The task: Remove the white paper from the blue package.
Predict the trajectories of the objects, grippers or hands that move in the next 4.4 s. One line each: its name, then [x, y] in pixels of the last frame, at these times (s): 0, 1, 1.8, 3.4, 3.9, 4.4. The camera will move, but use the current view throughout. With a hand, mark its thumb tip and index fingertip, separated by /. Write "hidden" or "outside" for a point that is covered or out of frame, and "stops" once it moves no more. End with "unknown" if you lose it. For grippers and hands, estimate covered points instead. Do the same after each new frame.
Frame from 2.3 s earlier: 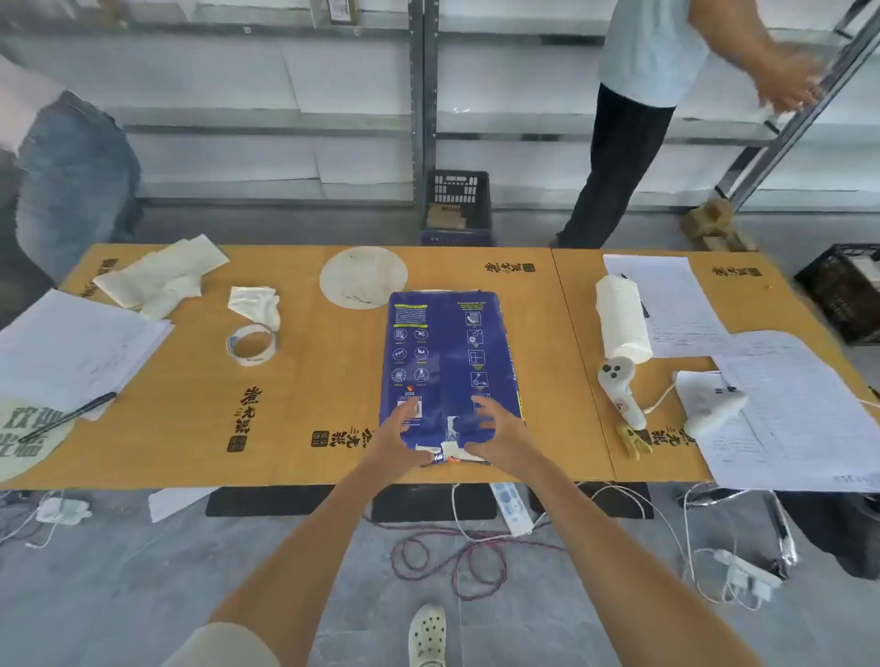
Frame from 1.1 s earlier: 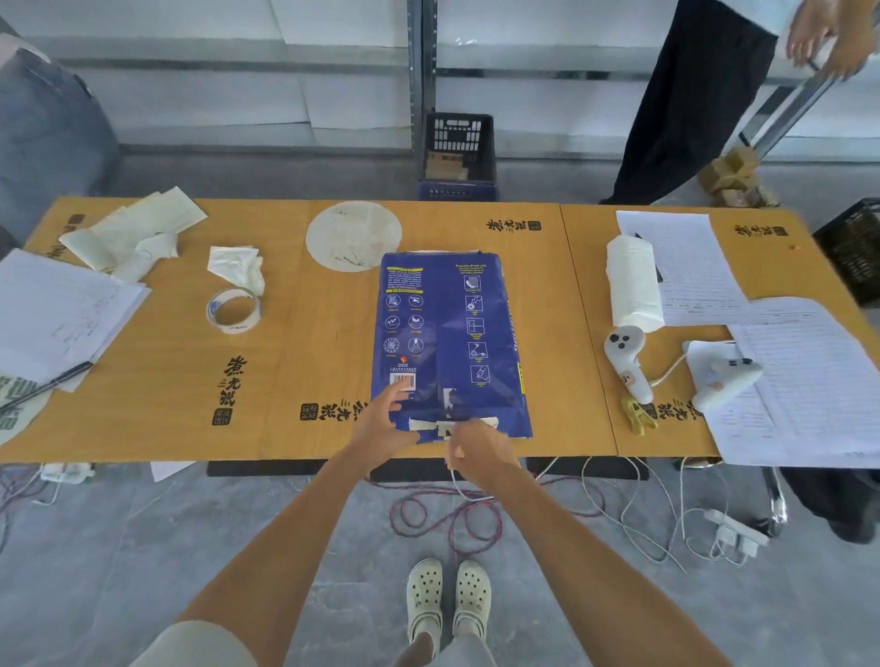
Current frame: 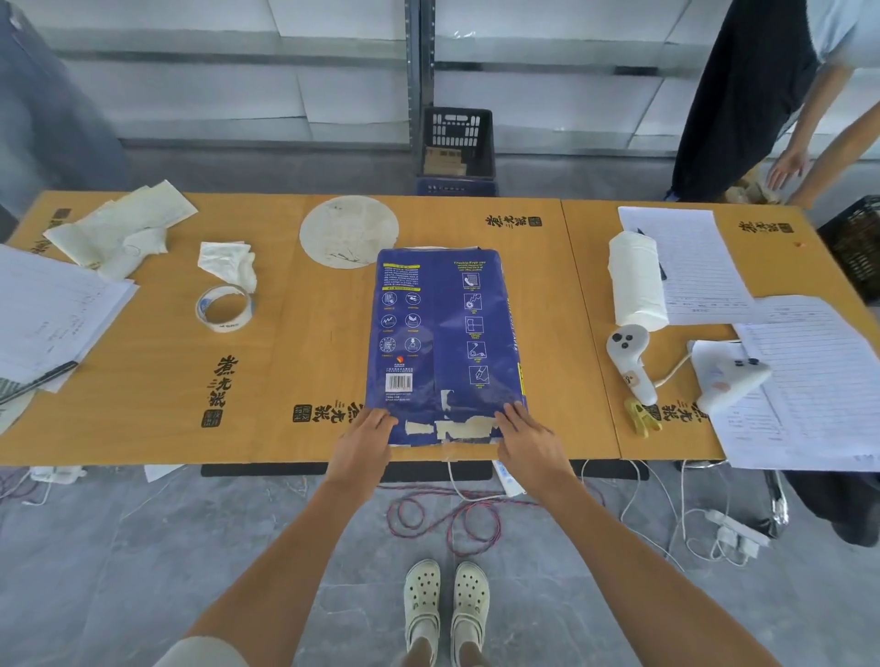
left hand: [387, 433]/[395, 410] [352, 412]/[350, 406] [345, 422]/[362, 406] unknown
right hand: [506, 480]/[504, 443] [533, 410]/[540, 432] [531, 406]/[533, 408] [496, 405]/[487, 406] unknown

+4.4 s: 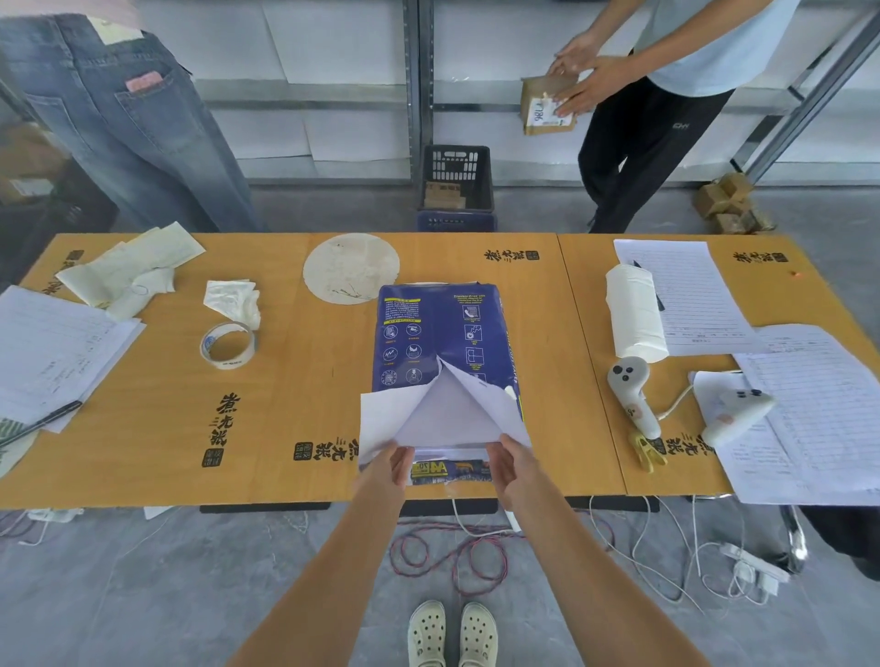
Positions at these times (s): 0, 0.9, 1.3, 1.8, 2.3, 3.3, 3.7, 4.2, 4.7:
stack of white paper: [448, 415] [448, 425] [450, 426] [451, 423] [451, 444] [453, 467] [453, 468] [456, 514] outside
left hand: [398, 449]/[408, 447] [392, 456]/[378, 475] [389, 465]/[389, 467] [396, 462]/[391, 465] [390, 500]/[390, 504] [386, 527]/[385, 518] [382, 501]/[388, 489] [376, 566]/[382, 557] outside
right hand: [496, 436]/[495, 441] [502, 456]/[506, 466] [507, 461]/[514, 470] [511, 456]/[516, 462] [514, 496]/[521, 505] [526, 520]/[527, 521] [521, 503]/[518, 493] [538, 571]/[540, 567] outside

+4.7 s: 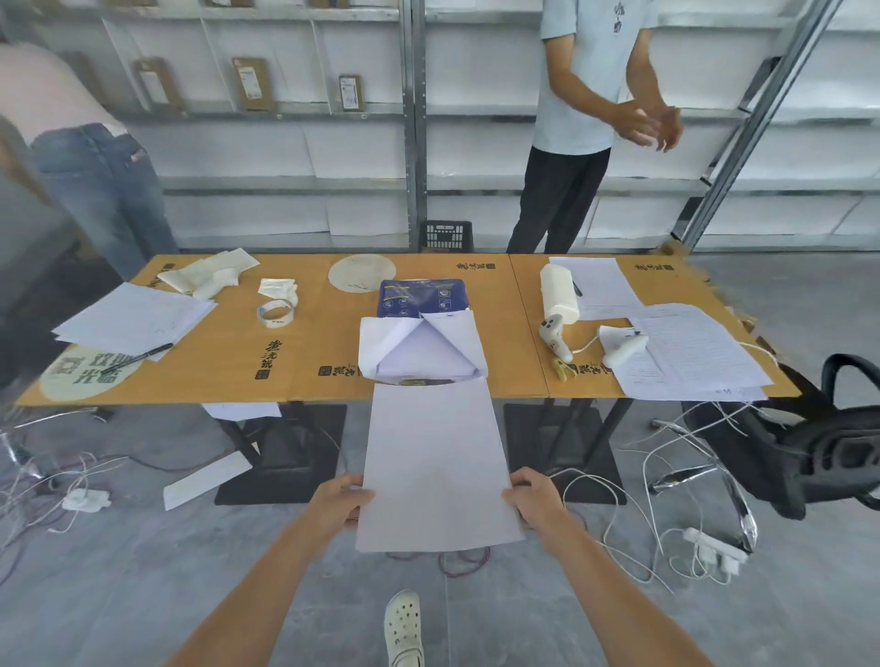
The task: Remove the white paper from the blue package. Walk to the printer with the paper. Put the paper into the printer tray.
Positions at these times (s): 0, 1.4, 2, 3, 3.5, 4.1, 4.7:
stack of white paper: [436, 459] [295, 419] outside outside hidden hidden hidden
left hand: [370, 495]/[379, 488] [233, 468]/[236, 446] outside outside unknown
right hand: [507, 495]/[502, 488] [364, 424]/[355, 409] [23, 385]/[12, 380] outside unknown

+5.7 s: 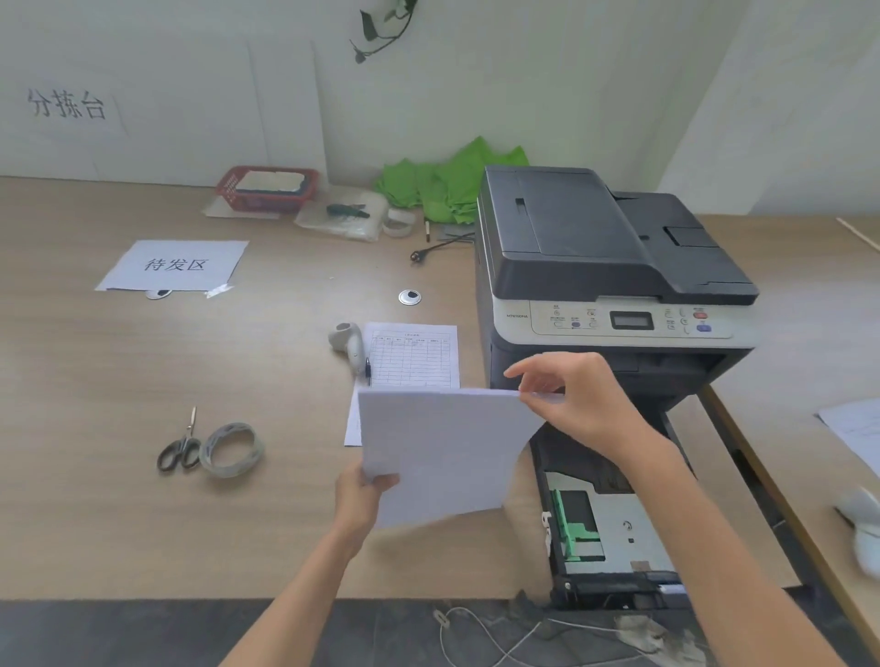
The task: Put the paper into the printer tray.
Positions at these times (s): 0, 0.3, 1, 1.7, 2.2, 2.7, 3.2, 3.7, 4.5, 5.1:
stack of white paper: [443, 454] [436, 429] [435, 447] [431, 445] [433, 441] [497, 434] [671, 430] [735, 533] [663, 520] [634, 492]
left hand: [394, 478]/[397, 466] [354, 445]/[364, 439] [342, 429]/[352, 420] [356, 454]/[359, 435] [348, 460]/[356, 443] [382, 423]/[364, 403] [622, 476]/[620, 444] [668, 549]/[654, 503] [608, 517]/[603, 505] [580, 487]/[574, 476]
right hand: [523, 395]/[504, 377] [506, 409]/[499, 378] [503, 434]/[499, 418] [493, 458]/[495, 434] [506, 457]/[507, 453] [570, 468]/[569, 449] [725, 522]/[716, 480] [865, 539]/[815, 512] [728, 526]/[728, 518] [700, 506]/[689, 495]

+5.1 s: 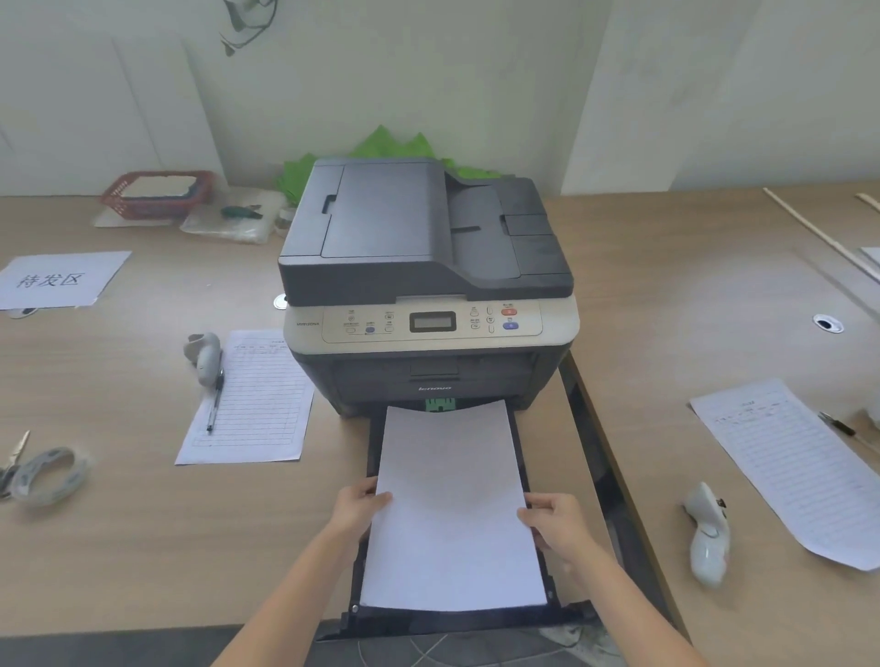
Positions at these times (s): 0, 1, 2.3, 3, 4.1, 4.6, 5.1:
left hand: [387, 501]/[393, 488] [372, 505]/[386, 480] [379, 504]/[378, 469] [359, 518]/[363, 501] [329, 505]/[366, 512] [324, 507]/[366, 521] [331, 506]/[362, 518]
right hand: [518, 514]/[517, 501] [507, 488]/[513, 480] [523, 505]/[521, 491] [538, 523]/[534, 513] [567, 499]/[528, 524] [565, 499]/[526, 524] [559, 500]/[529, 524]

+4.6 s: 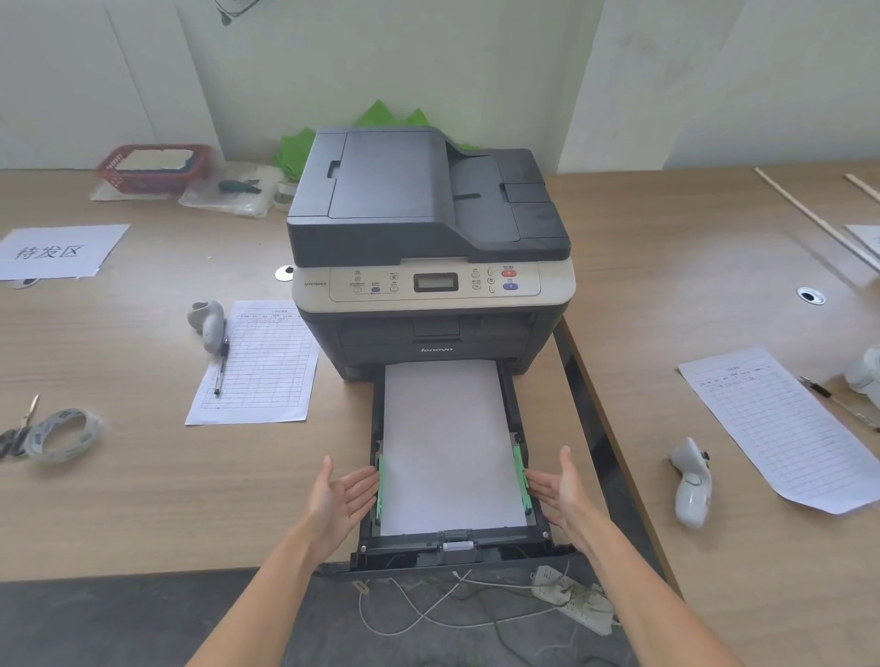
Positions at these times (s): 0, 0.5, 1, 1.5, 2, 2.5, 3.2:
stack of white paper: [447, 444] [447, 444] [447, 444] [447, 444] [447, 444] [446, 422] [441, 381]
black printer paper tray: [448, 463] [448, 463] [448, 463] [448, 463] [449, 465] [446, 437] [440, 401]
left hand: [332, 457]/[372, 473] [339, 456]/[368, 471] [300, 484]/[324, 481] [295, 569]/[305, 542] [314, 593]/[304, 556] [324, 548]/[311, 513] [321, 442]/[333, 428]
right hand: [560, 450]/[523, 476] [554, 450]/[525, 475] [580, 469]/[552, 481] [610, 535]/[597, 524] [576, 589]/[578, 536] [560, 537]/[561, 504] [566, 424]/[540, 423]

